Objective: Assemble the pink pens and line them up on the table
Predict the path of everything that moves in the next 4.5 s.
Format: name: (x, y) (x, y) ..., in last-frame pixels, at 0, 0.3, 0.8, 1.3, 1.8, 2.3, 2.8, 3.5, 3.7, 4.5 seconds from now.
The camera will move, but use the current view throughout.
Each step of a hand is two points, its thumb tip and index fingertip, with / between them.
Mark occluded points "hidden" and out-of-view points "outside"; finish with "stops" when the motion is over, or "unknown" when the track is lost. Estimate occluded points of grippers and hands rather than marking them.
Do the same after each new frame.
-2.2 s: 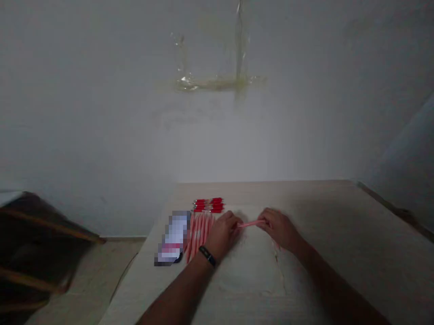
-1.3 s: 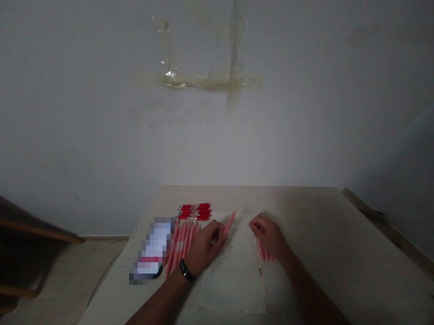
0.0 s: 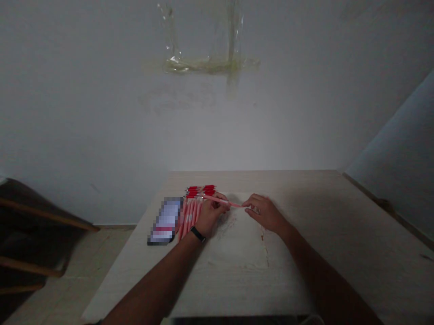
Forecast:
pink pen: (226, 202) (227, 204) (234, 208) (232, 209) (233, 207) (236, 210) (247, 204) (246, 211) (246, 211) (252, 196)
left hand: (231, 205)/(228, 206) (232, 208)/(229, 207) (236, 211)/(233, 210) (235, 211)/(233, 210) (235, 212)/(233, 209) (236, 211)/(234, 208) (237, 212)/(232, 212) (235, 237)/(237, 212) (235, 237)/(237, 212) (237, 219)/(237, 211)
right hand: (247, 211)/(244, 210) (246, 210)/(245, 212) (245, 212)/(243, 212) (245, 212)/(244, 213) (245, 213)/(243, 213) (243, 217)/(243, 214) (251, 202)/(250, 202) (244, 210)/(247, 214) (244, 210)/(247, 214) (253, 199)/(257, 198)

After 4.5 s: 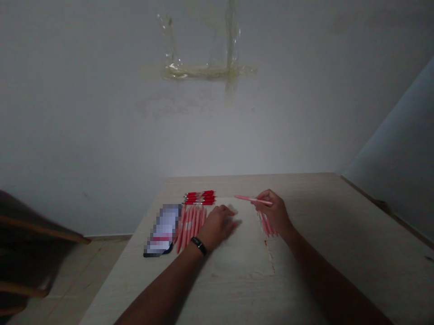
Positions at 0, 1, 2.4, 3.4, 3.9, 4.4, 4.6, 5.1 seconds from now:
pink pen: (254, 200) (233, 207) (234, 209) (235, 210) (238, 215) (240, 217) (246, 213) (278, 206)
left hand: (239, 224)/(238, 216) (231, 208)/(232, 206) (232, 209)/(232, 208) (233, 211)/(233, 209) (237, 214)/(236, 213) (239, 217)/(238, 210) (238, 216)/(238, 210) (238, 221)/(240, 215)
right hand: (254, 203)/(259, 201) (253, 209)/(250, 209) (253, 213)/(250, 213) (256, 215)/(251, 215) (246, 219)/(245, 218) (246, 225)/(244, 222) (252, 220)/(251, 219) (284, 208)/(285, 212)

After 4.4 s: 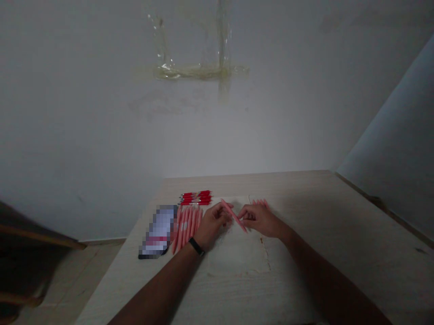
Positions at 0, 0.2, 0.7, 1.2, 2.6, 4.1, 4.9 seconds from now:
pink pen: (235, 216) (241, 211) (275, 203) (280, 214) (274, 216) (274, 217) (276, 227)
right hand: (241, 223)/(240, 221) (247, 218)/(246, 217) (279, 206)/(280, 210) (283, 211)/(284, 216) (275, 209)/(275, 209) (276, 209)/(279, 214) (254, 212)/(257, 218)

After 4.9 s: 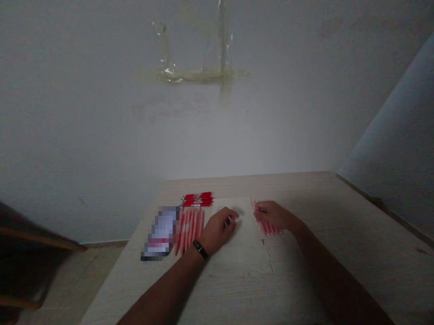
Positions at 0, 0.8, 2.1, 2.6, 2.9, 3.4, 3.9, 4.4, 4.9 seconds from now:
left hand: (235, 224)/(238, 218) (235, 224)/(238, 218) (236, 228)/(239, 223) (240, 231)/(242, 225) (241, 238)/(242, 227) (238, 238)/(242, 227) (228, 222)/(230, 216) (232, 224)/(233, 219) (233, 225)/(233, 219)
right hand: (256, 213)/(259, 219) (255, 218)/(261, 227) (257, 214)/(261, 219) (258, 213)/(262, 219) (272, 202)/(274, 208) (271, 205)/(275, 212) (271, 205)/(273, 209) (273, 211)/(276, 215) (269, 218)/(277, 222)

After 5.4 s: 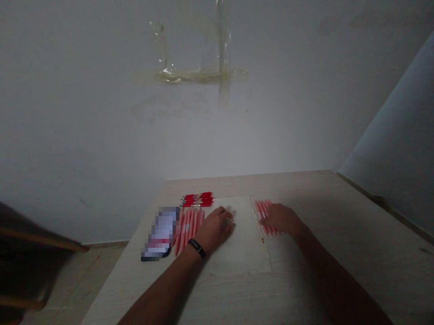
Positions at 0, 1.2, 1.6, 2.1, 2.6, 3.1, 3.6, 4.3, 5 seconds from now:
pink pen: (202, 218) (202, 218) (202, 218) (203, 236) (202, 234) (215, 225) (224, 212) (230, 217) (230, 217)
left hand: (233, 225)/(234, 220) (233, 225)/(234, 220) (202, 215)/(201, 214) (208, 219)/(205, 218) (207, 216)/(207, 214) (219, 218)/(221, 209) (228, 212)/(223, 211) (231, 222)/(233, 220) (234, 219)/(235, 222)
right hand: (261, 221)/(270, 220) (268, 206)/(273, 211) (267, 204)/(272, 211) (253, 212)/(260, 219) (248, 216)/(257, 221) (245, 218)/(254, 221) (241, 220)/(245, 223) stops

